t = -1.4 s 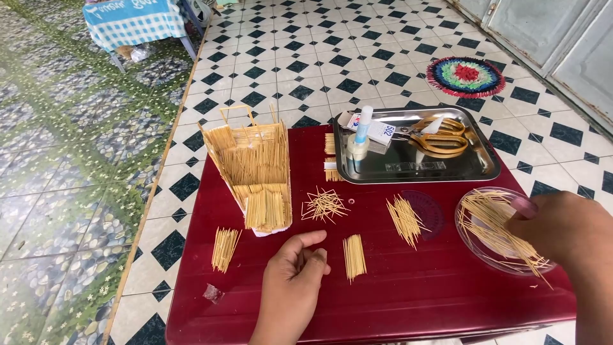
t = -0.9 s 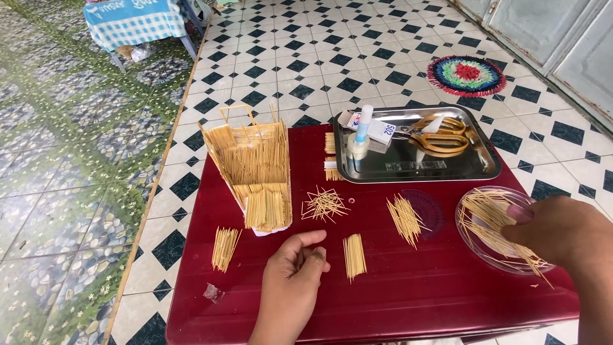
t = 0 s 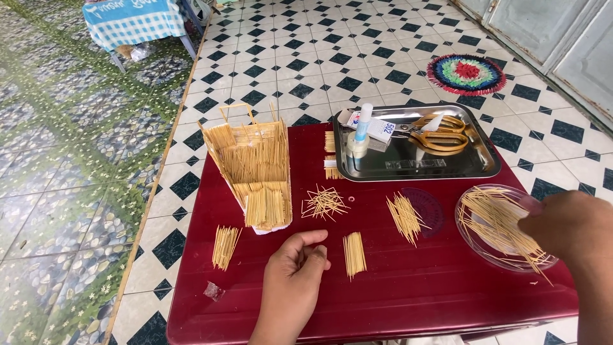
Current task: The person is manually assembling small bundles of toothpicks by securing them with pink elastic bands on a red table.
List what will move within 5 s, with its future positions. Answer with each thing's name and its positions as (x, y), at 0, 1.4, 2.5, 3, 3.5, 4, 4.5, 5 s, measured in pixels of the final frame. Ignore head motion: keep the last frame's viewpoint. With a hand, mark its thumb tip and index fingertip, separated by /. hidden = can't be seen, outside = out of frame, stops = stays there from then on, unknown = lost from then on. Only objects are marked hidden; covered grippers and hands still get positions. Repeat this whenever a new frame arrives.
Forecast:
pink nail clipper: (533, 206) (457, 203) (403, 229) (403, 234) (401, 236) (436, 212) (525, 209) (528, 218)
wooden toothpick: hidden (422, 216) (362, 246) (357, 242) (356, 244) hidden hidden hidden
left hand: (320, 250)/(328, 233) (329, 255)/(339, 233) (359, 262)/(360, 252) (341, 250)/(343, 239) (341, 249)/(342, 251) (330, 244)/(338, 240) stops
right hand: (522, 206)/(546, 237) (428, 219)/(421, 223) (373, 237)/(362, 228) (376, 242)/(379, 251) (373, 244)/(376, 253) (424, 215)/(436, 226) (508, 220)/(541, 239) (514, 234)/(534, 243)

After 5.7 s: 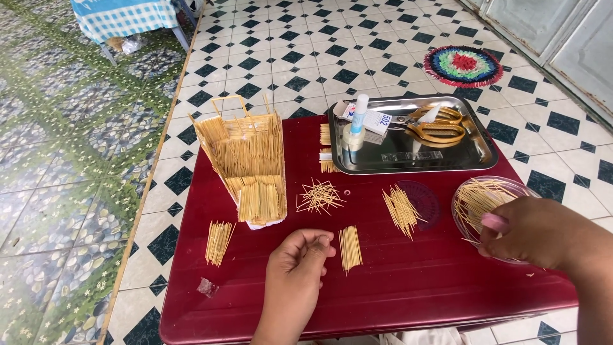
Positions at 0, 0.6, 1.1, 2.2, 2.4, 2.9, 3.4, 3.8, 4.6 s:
pink nail clipper: (495, 222) (388, 232) (383, 242) (379, 256) (378, 256) (378, 255) (380, 253) (384, 247) (363, 254)
wooden toothpick: (474, 243) (358, 248) (340, 246) (353, 259) (352, 260) (352, 259) (353, 256) (349, 255) (357, 259)
left hand: (324, 239)/(334, 238) (350, 250)/(354, 240) (338, 240)/(342, 246) (355, 255)/(357, 261) (353, 254)/(355, 263) (355, 255)/(357, 265) (356, 256)/(356, 266) (351, 253)/(353, 261) (364, 266)/(361, 264)
right hand: (479, 240)/(507, 250) (357, 249)/(358, 256) (352, 263)/(355, 257) (351, 297)/(341, 236) (354, 294)/(343, 240) (353, 292)/(342, 239) (353, 289)/(347, 235) (360, 284)/(354, 226) (367, 258)/(368, 275)

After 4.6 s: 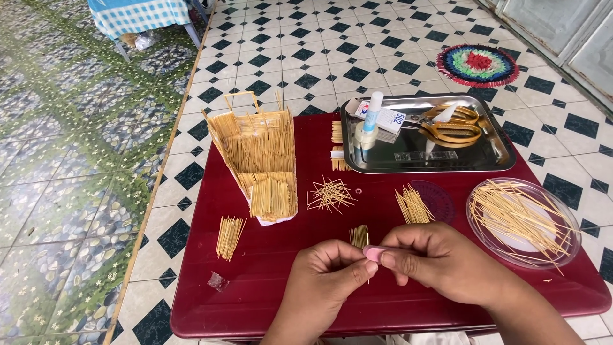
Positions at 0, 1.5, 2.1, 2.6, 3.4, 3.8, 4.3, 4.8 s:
pink nail clipper: (374, 253) (365, 252) (376, 225) (369, 234) (393, 249) (389, 252) stops
wooden toothpick: (368, 259) (356, 246) (366, 253) (364, 259) (363, 255) (363, 258) stops
left hand: (375, 265)/(372, 264) (369, 254)/(365, 263) (368, 266)/(373, 268) (362, 265)/(371, 267) (370, 262)/(373, 266) stops
right hand: (378, 258)/(380, 275) (371, 254)/(373, 274) (378, 231)/(382, 251) (372, 238)/(382, 261) (364, 295)/(357, 223) (363, 293)/(353, 233) (359, 296)/(352, 232) (360, 294)/(352, 238)

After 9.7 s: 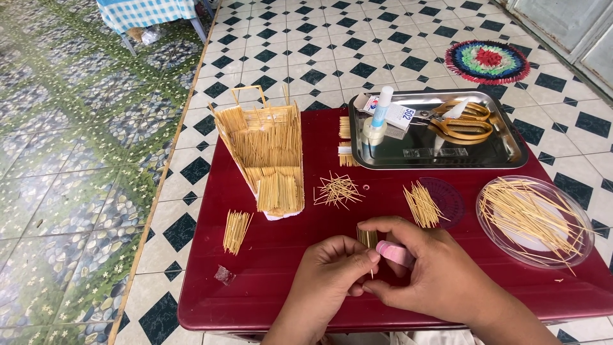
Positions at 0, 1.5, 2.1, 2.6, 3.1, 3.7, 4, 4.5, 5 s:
pink nail clipper: (394, 252) (520, 181) (526, 188) (517, 193) (532, 181) (427, 207) (405, 220) (405, 231) (378, 240)
wooden toothpick: hidden hidden hidden hidden hidden (399, 245) (376, 251) stops
left hand: (378, 252)/(373, 263) (359, 240)/(369, 242) (358, 241)/(369, 243) (359, 241)/(369, 243) (358, 241)/(368, 243) (379, 252)/(386, 246) (378, 254)/(382, 256) (378, 256)/(382, 244) (373, 253)/(378, 259)
right hand: (371, 289)/(360, 229) (503, 187)/(529, 208) (510, 192)/(527, 214) (502, 194)/(512, 208) (505, 192)/(519, 207) (402, 225)/(399, 229) (394, 220)/(379, 223) (383, 250)/(378, 229) (385, 240)/(382, 253)

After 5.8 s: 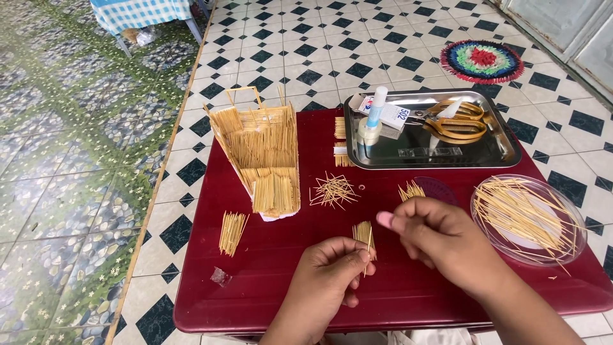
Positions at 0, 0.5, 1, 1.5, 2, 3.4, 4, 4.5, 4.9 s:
pink nail clipper: (386, 219) (386, 221) (371, 240) (383, 226) (377, 227) (397, 249) (395, 248) (398, 247) (403, 247)
wooden toothpick: (367, 252) (364, 245) (355, 241) (372, 256) (369, 257) (370, 253) stops
left hand: (368, 254)/(377, 256) (362, 253)/(367, 256) (369, 239)/(364, 256) (381, 262)/(381, 256) (372, 256)/(378, 258) (375, 251)/(374, 259) (369, 251)/(371, 260) stops
right hand: (387, 220)/(396, 238) (392, 225)/(380, 230) (378, 242)/(374, 251) (386, 229)/(395, 243) (381, 229)/(386, 245) (369, 286)/(361, 229) (371, 286)/(363, 230) (373, 283)/(364, 230) (378, 278)/(365, 231)

